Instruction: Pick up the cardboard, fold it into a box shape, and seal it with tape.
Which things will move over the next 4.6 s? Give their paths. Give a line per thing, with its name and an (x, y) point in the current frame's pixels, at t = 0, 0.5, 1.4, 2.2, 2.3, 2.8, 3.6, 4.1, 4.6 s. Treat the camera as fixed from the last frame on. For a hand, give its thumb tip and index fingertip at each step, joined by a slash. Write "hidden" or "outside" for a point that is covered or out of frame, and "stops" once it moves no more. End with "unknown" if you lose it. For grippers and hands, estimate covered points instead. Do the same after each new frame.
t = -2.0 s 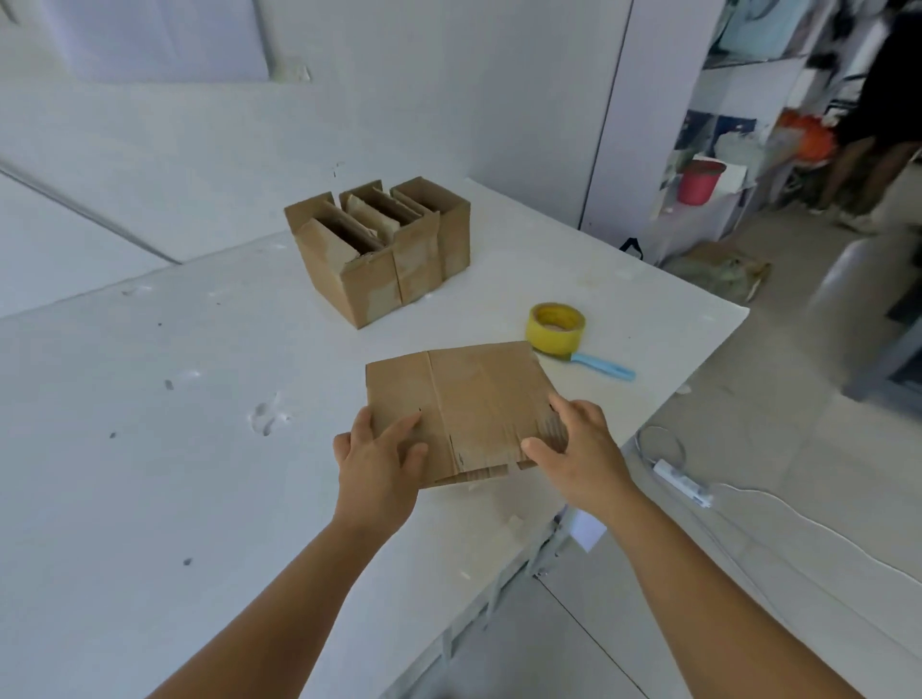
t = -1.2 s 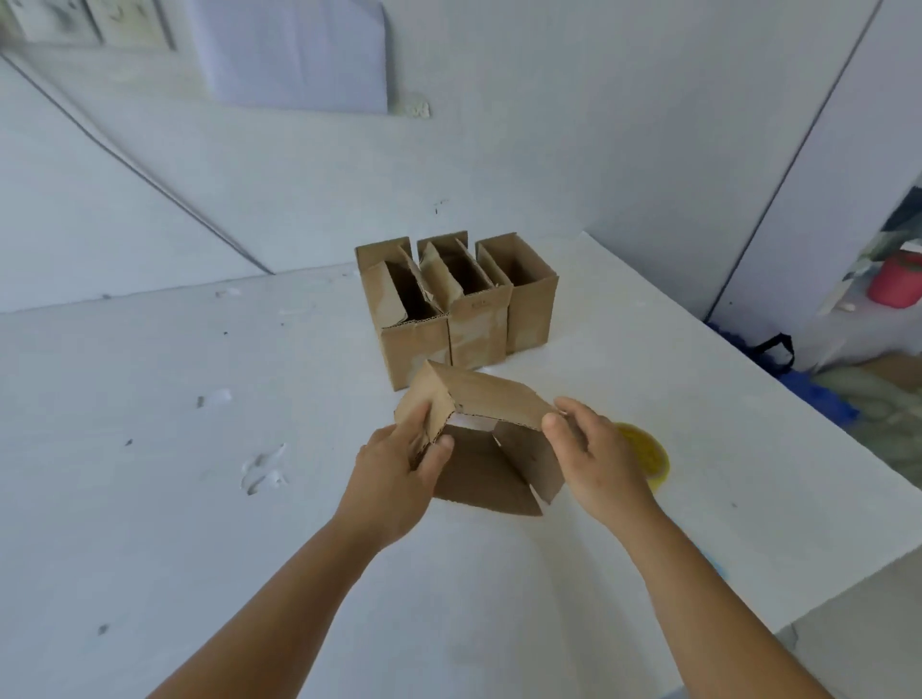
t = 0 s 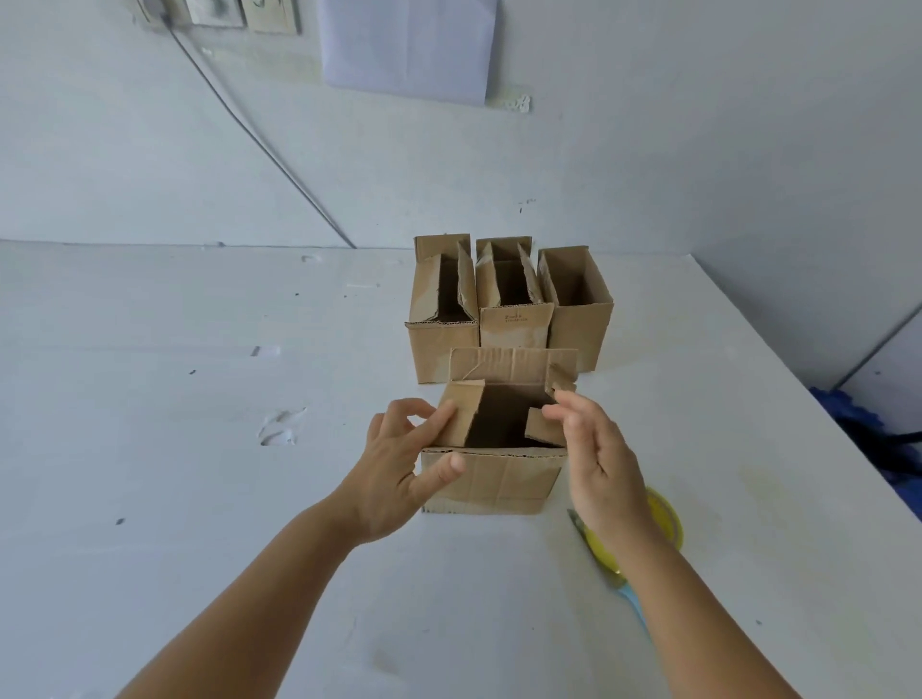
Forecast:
small cardboard box: (498, 440) (492, 441) (482, 441) (497, 457) (498, 458) (505, 463) (503, 463) (497, 464) (489, 471)
yellow tape roll: (651, 527) (651, 527) (651, 527) (651, 527) (651, 527) (651, 527) (621, 472) (562, 384) (543, 381)
left hand: (464, 454)/(458, 394) (462, 445)/(462, 395) (452, 425)/(418, 343) (497, 449)/(478, 409) (515, 465)/(493, 404) (528, 458)/(545, 402) (528, 459)/(544, 403) (527, 456)/(505, 368) (507, 394)/(514, 390)
right hand: (570, 411)/(552, 388) (561, 403)/(544, 389) (525, 400)/(541, 354) (560, 399)/(548, 406) (555, 396)/(545, 408) (598, 451)/(589, 432) (636, 486)/(613, 427) (575, 415)/(550, 364) (553, 409)/(520, 353)

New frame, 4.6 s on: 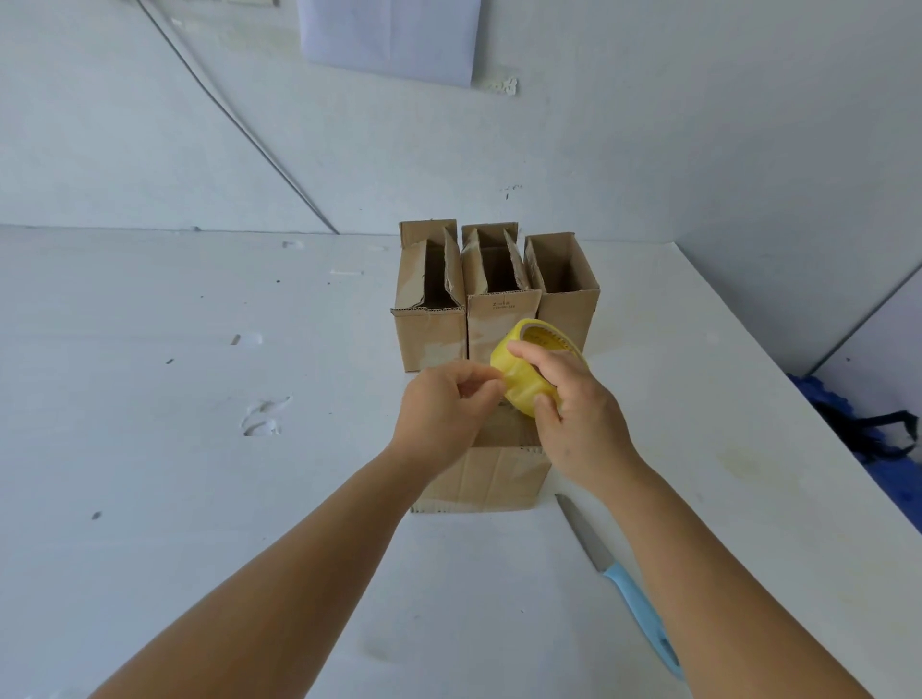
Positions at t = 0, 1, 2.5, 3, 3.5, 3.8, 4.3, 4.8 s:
yellow tape roll: (533, 366) (520, 372) (464, 366) (451, 368) (454, 380) (445, 383) (431, 385) (454, 384)
left hand: (496, 380)/(503, 376) (506, 386)/(476, 362) (408, 364)/(412, 381) (394, 370)/(407, 384) (346, 387)/(362, 402) (354, 403)/(368, 417) (393, 432)/(389, 454) (468, 474)/(447, 366)
right hand: (543, 394)/(509, 338) (529, 387)/(502, 339) (503, 366)/(512, 319) (474, 371)/(495, 346) (478, 378)/(494, 336) (484, 384)/(504, 339) (518, 339)/(481, 347) (520, 336)/(488, 349)

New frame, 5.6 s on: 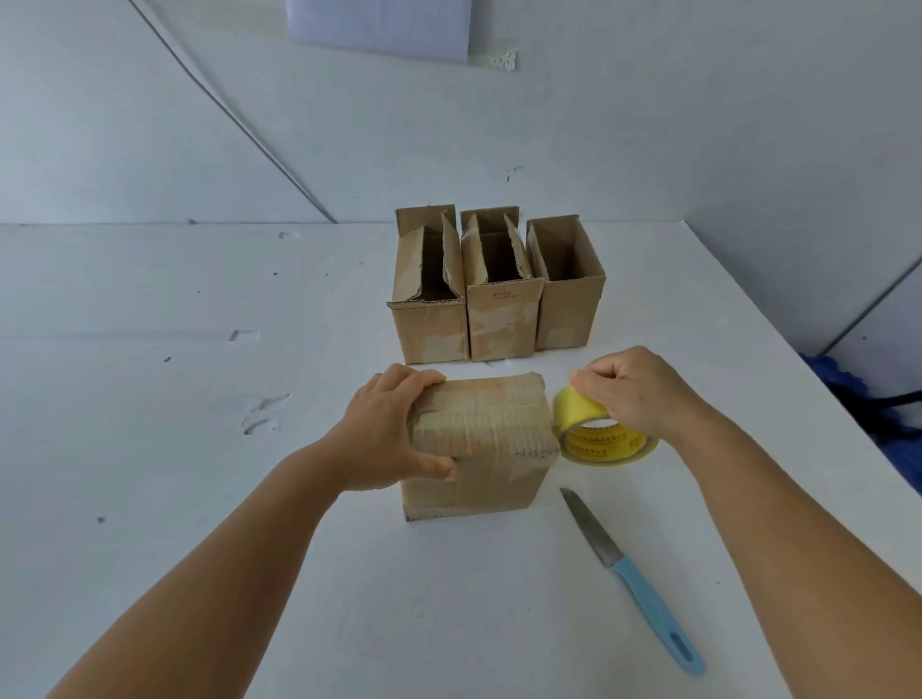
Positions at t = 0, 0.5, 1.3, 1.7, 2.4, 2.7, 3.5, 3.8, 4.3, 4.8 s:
yellow tape roll: (602, 425) (590, 427) (602, 428) (649, 435) (648, 433) (603, 415) (595, 425) (597, 427) (586, 456) (597, 435)
knife with blue handle: (631, 576) (631, 576) (631, 576) (631, 576) (631, 576) (631, 576) (667, 511) (691, 471) (691, 469) (730, 484)
left hand: (461, 470)/(447, 373) (522, 455)/(493, 353) (568, 455)/(573, 361) (570, 456)/(572, 360) (553, 411)/(617, 375) (551, 399)/(616, 373) (553, 399)/(613, 381) (558, 400)/(616, 382) (547, 407)/(610, 393) (557, 411)/(613, 381)
right hand: (575, 371)/(620, 397) (557, 385)/(597, 408) (601, 396)/(593, 393) (604, 406)/(610, 409) (634, 401)/(607, 404) (625, 406)/(621, 385) (640, 486)/(622, 467) (641, 419)/(608, 389) (617, 440)/(592, 429) (624, 417)/(598, 402)

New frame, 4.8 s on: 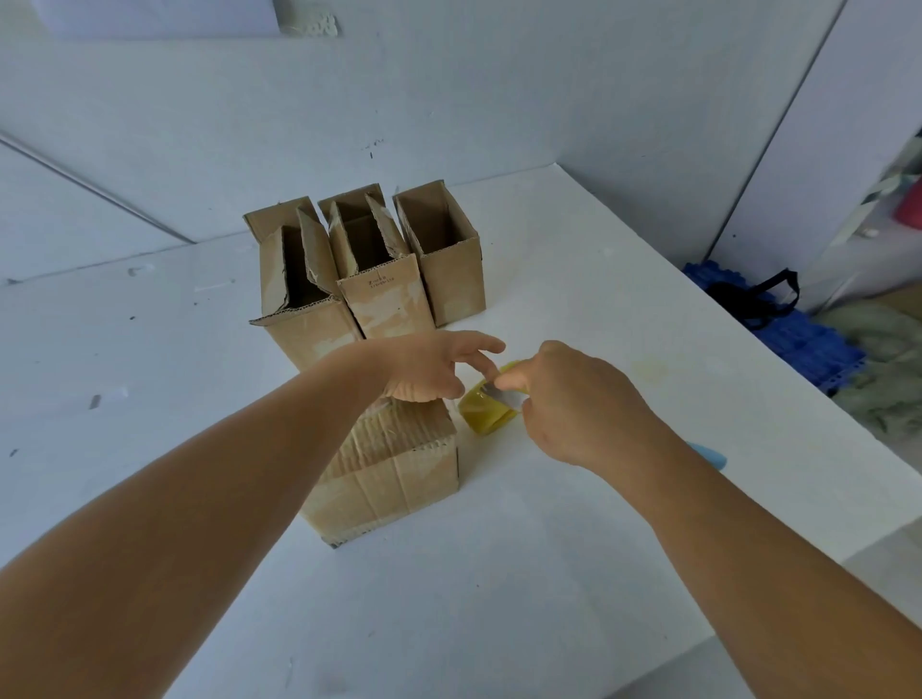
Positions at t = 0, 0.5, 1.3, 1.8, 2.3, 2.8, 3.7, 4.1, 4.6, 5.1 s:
small cardboard box: (388, 464) (386, 462) (391, 461) (389, 459) (392, 459) (395, 465) (398, 468) (388, 470) (385, 465) (365, 468)
yellow tape roll: (490, 404) (499, 390) (504, 390) (494, 394) (513, 385) (613, 392) (612, 403) stops
knife with blue handle: (598, 424) (598, 451) (568, 482) (596, 468) stops
left hand: (454, 388)/(503, 342) (454, 383)/(501, 331) (457, 379)/(498, 319) (460, 378)/(496, 311) (459, 381)/(491, 313) (460, 386)/(492, 312) (472, 386)/(497, 301) (437, 395)/(431, 387) (401, 425)/(413, 382) (352, 484)/(295, 413)
right hand: (510, 378)/(487, 369) (529, 412)/(488, 400) (514, 458)/(482, 441) (491, 425)/(532, 366) (516, 377)/(513, 376) (601, 390)/(594, 400) (474, 378)/(474, 397) (465, 397)/(472, 412) (457, 427)/(475, 420) (436, 418)/(426, 381)

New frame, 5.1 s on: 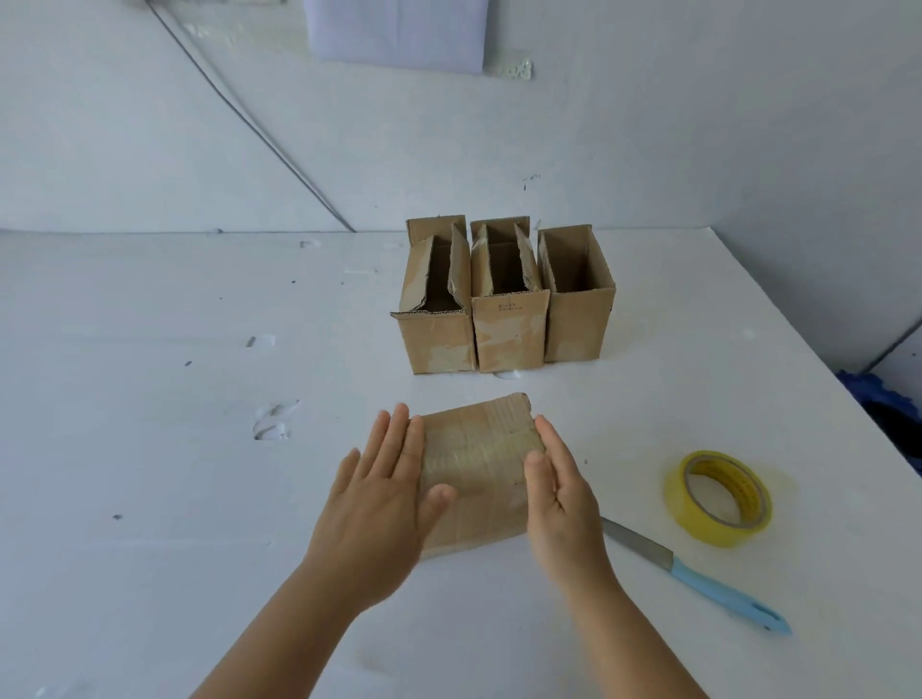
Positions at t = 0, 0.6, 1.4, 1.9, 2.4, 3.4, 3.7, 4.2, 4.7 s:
small cardboard box: (473, 473) (462, 471) (319, 374) (370, 328) (393, 311) stops
left hand: (452, 483)/(414, 402) (448, 472)/(369, 410) (259, 427)/(256, 393) (310, 364)/(323, 356) (336, 341)/(340, 339) (228, 488)/(225, 438) (49, 606)/(47, 542) outside outside
right hand: (535, 449)/(532, 410) (536, 448)/(512, 466) (314, 416)/(332, 362) (375, 375)/(376, 346) (381, 363)/(402, 338) (266, 496)/(286, 435) (118, 590)/(146, 506) outside outside

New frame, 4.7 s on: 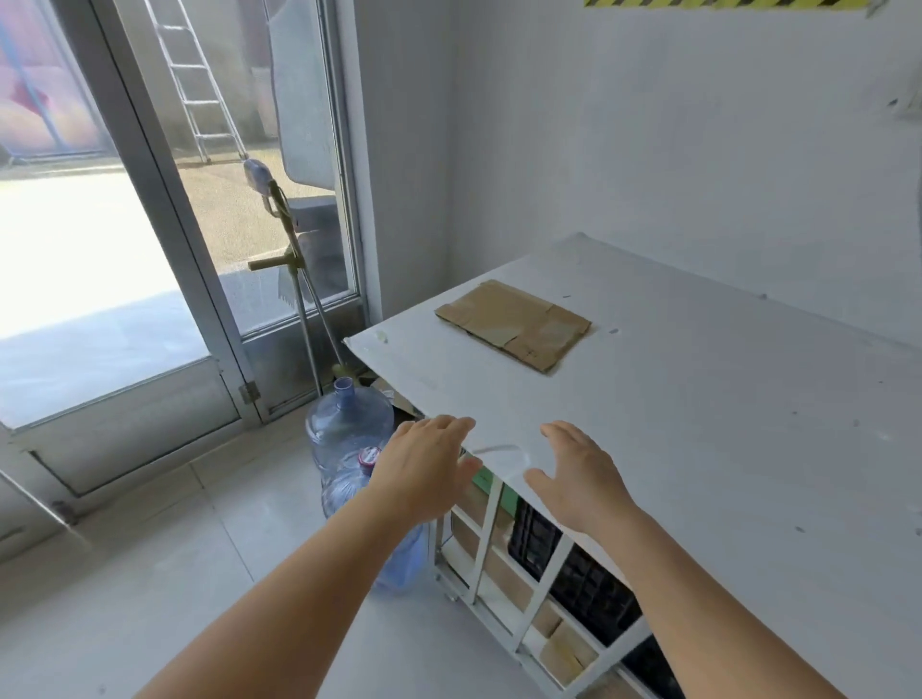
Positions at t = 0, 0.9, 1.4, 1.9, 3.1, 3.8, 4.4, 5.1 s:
larger cardboard box with torn patches: (514, 323) (514, 323) (514, 323) (531, 329) (892, 617) outside outside outside
left hand: (483, 445)/(478, 402) (458, 323)/(459, 306) (463, 317)/(467, 304) (478, 320)/(490, 302) (765, 560)/(789, 522) outside outside outside
right hand: (526, 459)/(544, 415) (516, 347)/(537, 332) (524, 350)/(563, 345) (538, 360)/(580, 355) outside outside outside outside

